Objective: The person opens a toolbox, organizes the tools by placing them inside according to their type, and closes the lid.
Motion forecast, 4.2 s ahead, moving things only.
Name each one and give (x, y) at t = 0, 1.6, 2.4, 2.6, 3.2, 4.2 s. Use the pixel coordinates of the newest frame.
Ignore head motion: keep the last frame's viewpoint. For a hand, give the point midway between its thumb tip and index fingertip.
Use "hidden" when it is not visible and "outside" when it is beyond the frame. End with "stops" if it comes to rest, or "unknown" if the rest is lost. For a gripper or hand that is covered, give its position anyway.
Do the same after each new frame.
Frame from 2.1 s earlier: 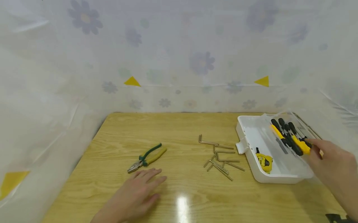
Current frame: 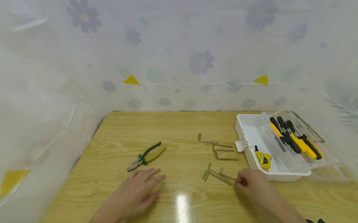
brass hex key: (227, 177) (321, 139) (312, 131) stops
brass hex key: (218, 173) (218, 173) (218, 173) (218, 173) (218, 173) (225, 179)
left hand: (163, 184) (190, 197) (184, 193) (177, 187) (155, 175) (155, 177)
right hand: (238, 186) (333, 150) (323, 139) (323, 136) (252, 165) (233, 188)

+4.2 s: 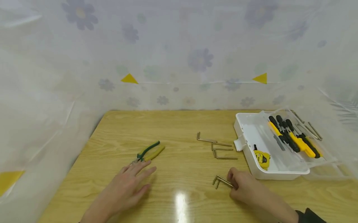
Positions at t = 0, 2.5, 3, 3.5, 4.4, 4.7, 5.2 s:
brass hex key: (225, 180) (315, 132) (306, 121) stops
brass hex key: (223, 180) (223, 180) (223, 180) (223, 180) (229, 188) (233, 188) (227, 180)
left hand: (154, 177) (184, 196) (177, 188) (153, 178) (152, 180) stops
right hand: (232, 187) (327, 143) (316, 131) (261, 156) (235, 190) (238, 190) (232, 184)

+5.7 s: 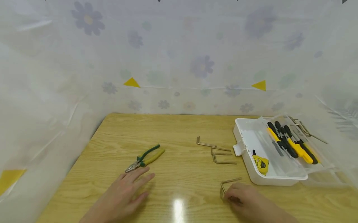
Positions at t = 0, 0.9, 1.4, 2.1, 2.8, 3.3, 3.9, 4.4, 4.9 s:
brass hex key: (223, 190) (231, 194) (234, 193) (269, 148) (324, 142) hidden hidden (314, 141) (314, 141)
brass hex key: (230, 181) (230, 181) (230, 181) (230, 181) (230, 181) (230, 181) (230, 181) (228, 179) (232, 199)
left hand: (153, 184) (152, 184) (152, 184) (170, 185) (179, 193) (178, 193) (172, 190) (160, 186) (159, 186)
right hand: (228, 202) (238, 201) (245, 202) (283, 160) (335, 151) unknown

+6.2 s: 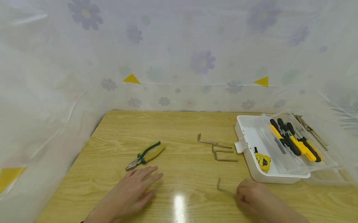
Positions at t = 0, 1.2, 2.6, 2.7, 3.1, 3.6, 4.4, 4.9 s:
brass hex key: (225, 191) (315, 133) (314, 134) (316, 135) (316, 135) hidden hidden hidden
brass hex key: (207, 142) (207, 142) (207, 142) (207, 142) (207, 142) (207, 142) (197, 165) (198, 174)
brass hex key: (206, 142) (206, 142) (206, 142) (206, 142) (206, 142) (206, 142) (196, 164) (198, 173)
left hand: (160, 184) (173, 187) (170, 189) (168, 187) (164, 186) (164, 187) stops
right hand: (242, 202) (322, 146) (326, 143) (321, 143) (274, 149) (216, 156) (209, 176) (209, 178)

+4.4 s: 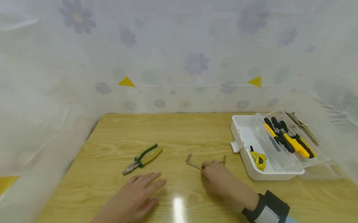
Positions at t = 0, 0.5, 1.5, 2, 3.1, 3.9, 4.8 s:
brass hex key: (194, 166) (196, 175) (209, 176) (213, 178) (312, 132) (309, 134) (312, 135)
brass hex key: (194, 165) (196, 174) stops
brass hex key: hidden hidden (218, 184) (217, 176) stops
brass hex key: hidden hidden (221, 182) (220, 175) stops
left hand: (164, 190) (165, 191) (165, 192) (163, 190) (196, 202) (186, 191) (161, 183)
right hand: (207, 176) (207, 179) (217, 174) (227, 187) (325, 143) (322, 140) (219, 190)

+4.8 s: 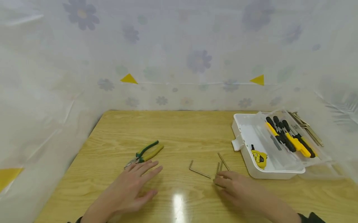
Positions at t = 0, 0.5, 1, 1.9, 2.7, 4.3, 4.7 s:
brass hex key: (199, 173) (199, 173) (199, 173) (210, 189) (213, 188) (322, 135) (317, 138)
left hand: (161, 179) (161, 181) (161, 181) (161, 182) (160, 179) (182, 193) (182, 193)
right hand: (219, 187) (216, 189) (210, 186) (222, 193) (224, 195) (330, 146) (325, 144)

